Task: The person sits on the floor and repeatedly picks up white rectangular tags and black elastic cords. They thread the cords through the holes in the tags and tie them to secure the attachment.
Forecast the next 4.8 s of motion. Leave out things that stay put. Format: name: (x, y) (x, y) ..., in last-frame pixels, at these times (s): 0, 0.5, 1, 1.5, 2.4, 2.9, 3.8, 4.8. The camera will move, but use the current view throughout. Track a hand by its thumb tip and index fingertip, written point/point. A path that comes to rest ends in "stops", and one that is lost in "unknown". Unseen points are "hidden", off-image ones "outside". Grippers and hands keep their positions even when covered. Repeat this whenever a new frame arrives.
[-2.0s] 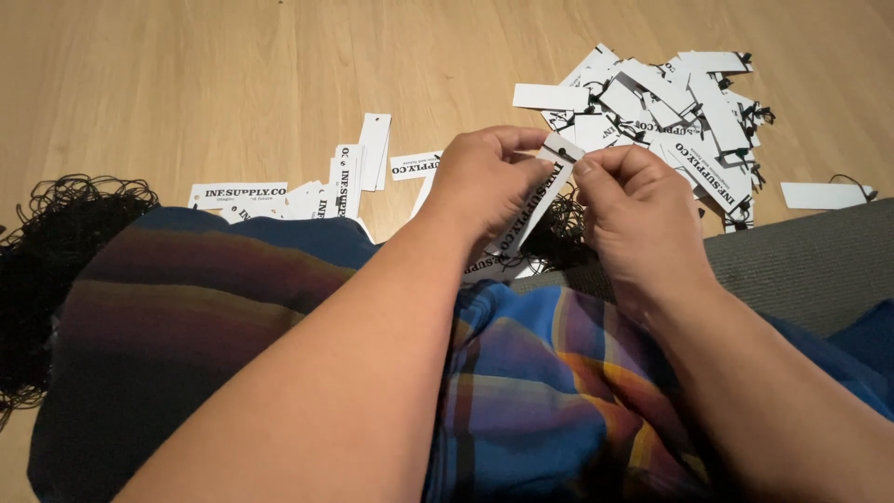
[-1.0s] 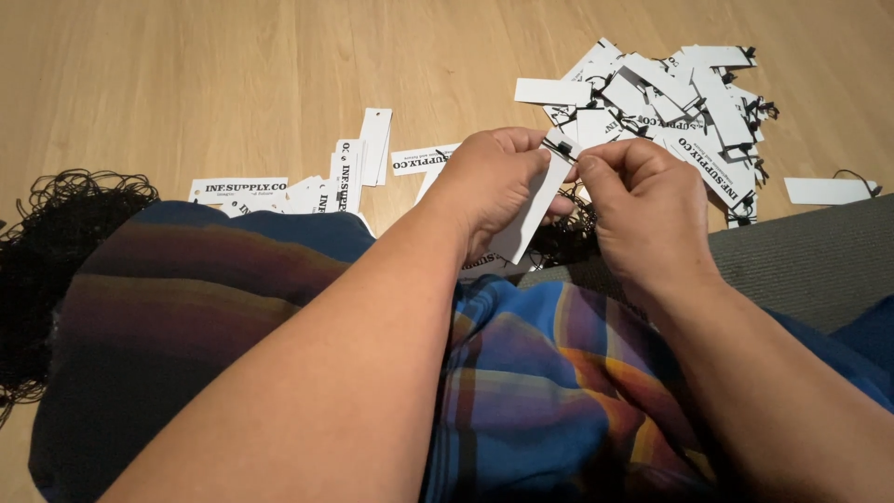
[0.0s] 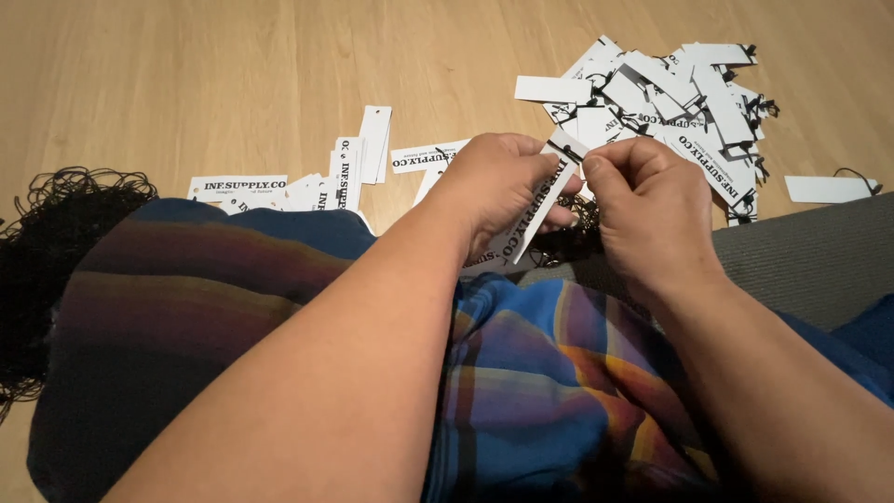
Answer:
white printed hang tag: (542, 200) (533, 216) (521, 206) (532, 184) (686, 128) stops
small tangle of black cords: (567, 232) (567, 232) (567, 232) (567, 232) (543, 219) (561, 230) (553, 216) (548, 220)
left hand: (560, 161)/(563, 164) (568, 138)/(574, 184) (564, 132)/(560, 158) (550, 164)/(553, 192) (476, 217)/(474, 224) (562, 204)/(567, 200) (527, 234)/(537, 228) (501, 151)/(504, 168)
right hand: (592, 168)/(582, 165) (564, 168)/(554, 168) (575, 168)/(580, 179) (561, 157)/(561, 163) (570, 230)/(579, 209) (577, 181)/(571, 189) (549, 232)/(544, 229) (579, 207)/(574, 203)

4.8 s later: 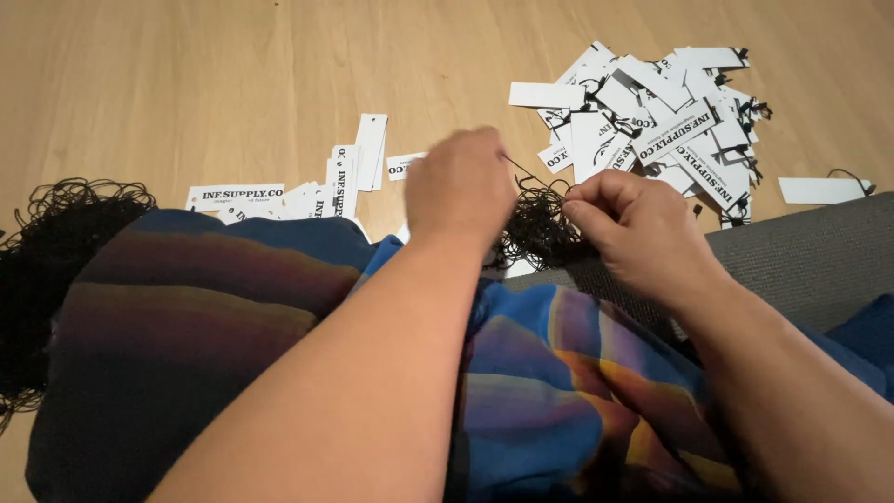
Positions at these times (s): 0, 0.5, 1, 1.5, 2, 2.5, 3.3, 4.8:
white printed hang tag: hidden hidden hidden (453, 197) (543, 201) (545, 197) (553, 211) (546, 212)
black elastic cord: hidden hidden hidden (566, 191) (578, 166) (578, 170) (591, 192) (580, 199)
small tangle of black cords: (542, 224) (554, 225) (531, 224) (559, 232) stops
left hand: (494, 156)/(498, 172) (489, 201)/(500, 219) (452, 186)/(456, 189) (417, 185)/(420, 190) (540, 185)/(551, 176) (546, 192)/(556, 182) (539, 208)/(554, 217) (524, 193)/(552, 207)
right hand: (573, 210)/(568, 207) (628, 211)/(621, 182) (548, 224)/(542, 217) (569, 206)/(562, 204) (596, 177)/(588, 172) (593, 181)/(586, 178) (598, 176)/(619, 177) (593, 192)/(593, 199)

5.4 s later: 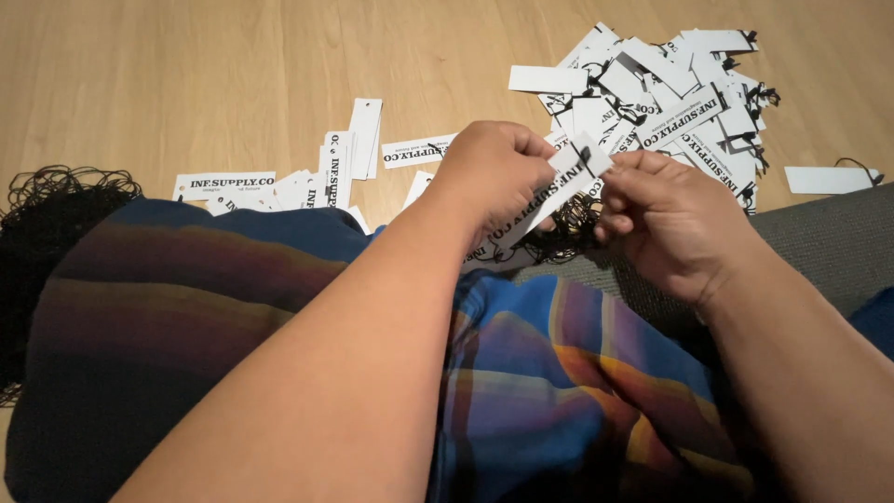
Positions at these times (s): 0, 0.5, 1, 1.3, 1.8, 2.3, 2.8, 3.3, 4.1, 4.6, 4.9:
white printed hang tag: (553, 193) (548, 204) (542, 192) (541, 185) (559, 198) (548, 229) (561, 223) (545, 196) (549, 209) (542, 214) (534, 214)
black elastic cord: (587, 158) (576, 151) (562, 141) (566, 166) (595, 154) (566, 191) (571, 214) (586, 176) (591, 178) (585, 170) (568, 162)
left hand: (542, 181)/(564, 174) (556, 171)/(557, 176) (570, 179)/(545, 137) (534, 185)/(556, 179) (578, 175)/(594, 162) (543, 214)/(561, 226) (530, 215)/(562, 221) (593, 173)/(564, 188) (575, 175)/(572, 192) (593, 154)/(572, 176) (560, 166)/(542, 176)
right hand: (603, 175)/(615, 172) (580, 159)/(583, 162) (579, 160)/(579, 167) (581, 168)/(592, 186) (609, 176)/(616, 190) (569, 205)/(575, 193) (572, 199)/(593, 211) (583, 148)/(600, 160) (597, 148)/(614, 166) (590, 144)/(600, 167) (582, 162)/(588, 174)

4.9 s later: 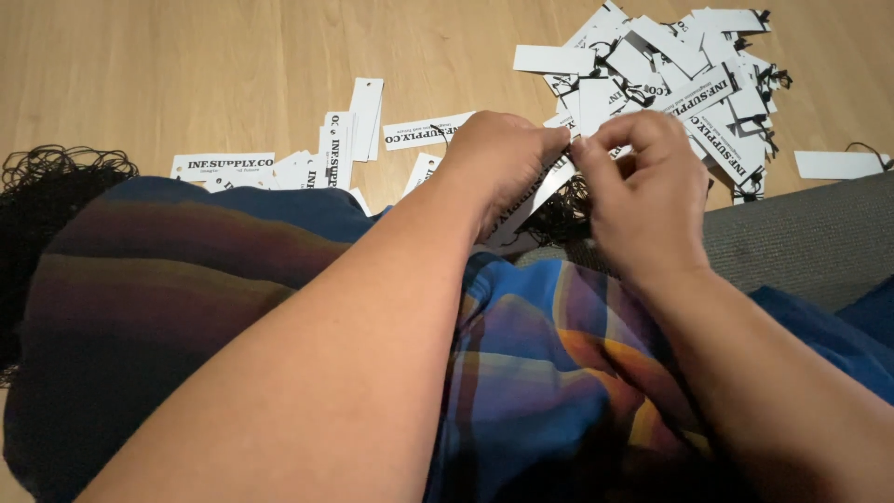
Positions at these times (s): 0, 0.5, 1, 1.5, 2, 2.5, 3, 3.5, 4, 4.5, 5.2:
white printed hang tag: (538, 196) (527, 167) (730, 114) stops
white printed hang tag: (420, 180) hidden hidden hidden (524, 200) (529, 168) (571, 198) (543, 213) (559, 214) (543, 180) (561, 190)
black elastic cord: (574, 141) (552, 109) hidden hidden hidden hidden hidden hidden hidden hidden hidden
black elastic cord: hidden hidden hidden (595, 177) (575, 178) (566, 169) (607, 116) (739, 116) (565, 154) (586, 158) (602, 141)
left hand: (565, 145)/(546, 157) (540, 97)/(537, 116) (462, 172)/(446, 169) (453, 162)/(452, 163) (513, 194)/(521, 196) (537, 156)/(525, 150) (588, 190)/(603, 180) (547, 211)/(534, 213) (560, 210)/(559, 207) (539, 171)/(544, 168) (564, 178)/(569, 163)
right hand: (588, 141)/(595, 153) (513, 201)/(524, 221) (570, 213)/(579, 191) (606, 179)/(603, 180) (577, 187)/(579, 188) (573, 182)/(562, 175) (605, 123)/(607, 128) (724, 130)/(737, 143) (570, 151)/(548, 162) (603, 163)/(597, 153) (625, 138)/(618, 136)

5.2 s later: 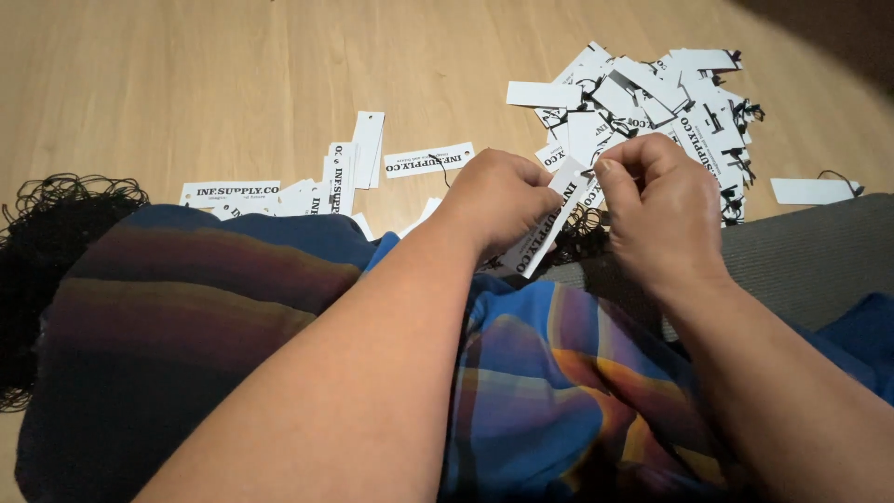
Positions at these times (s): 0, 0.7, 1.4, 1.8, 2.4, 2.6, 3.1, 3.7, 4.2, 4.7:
white printed hang tag: (549, 218) (547, 205) (549, 216) (534, 214) (549, 238) (536, 238) (518, 216) (521, 203) (536, 210) (538, 212)
black elastic cord: (587, 172) (582, 182) (575, 176) (565, 175) (562, 189) (577, 184) (548, 186) (553, 154) (563, 164) (563, 181)
left hand: (552, 207)/(557, 193) (560, 179)/(549, 186) (572, 181)/(554, 191) (545, 181)/(543, 177) (563, 212)/(552, 206) (552, 208)/(538, 208) (529, 188)/(532, 171) (545, 166)/(545, 167) (553, 176)/(557, 184) (577, 165)/(557, 184)
right hand: (608, 169)/(602, 168) (589, 184)/(587, 186) (582, 183)/(574, 186) (599, 158)/(574, 186) (568, 180)/(573, 195) (608, 160)/(601, 170) (559, 198)/(561, 198) (577, 178)/(572, 183) (576, 184)/(574, 170) (566, 181)/(561, 174)

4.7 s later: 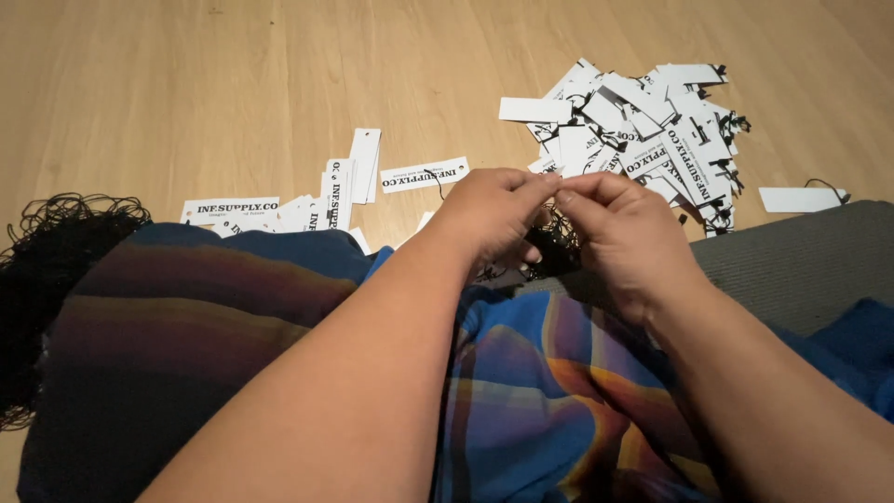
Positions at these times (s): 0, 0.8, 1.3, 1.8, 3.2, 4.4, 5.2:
white printed hang tag: (531, 224) (521, 230) (530, 245) (513, 242) hidden (513, 231) hidden
black elastic cord: (555, 193) (546, 192) (542, 192) (538, 192) hidden (539, 183) hidden
left hand: (567, 178)/(549, 196) (533, 181)/(532, 196) (561, 189)/(552, 223) (544, 210)/(551, 218) (573, 200)/(562, 225) (535, 171)/(536, 186) (539, 213)/(543, 219)
right hand: (557, 193)/(552, 187) (550, 196)/(552, 202) (546, 195)/(541, 202) (534, 204)/(534, 210) (544, 202)/(543, 208) (542, 201)/(546, 202) (540, 204)/(537, 202)

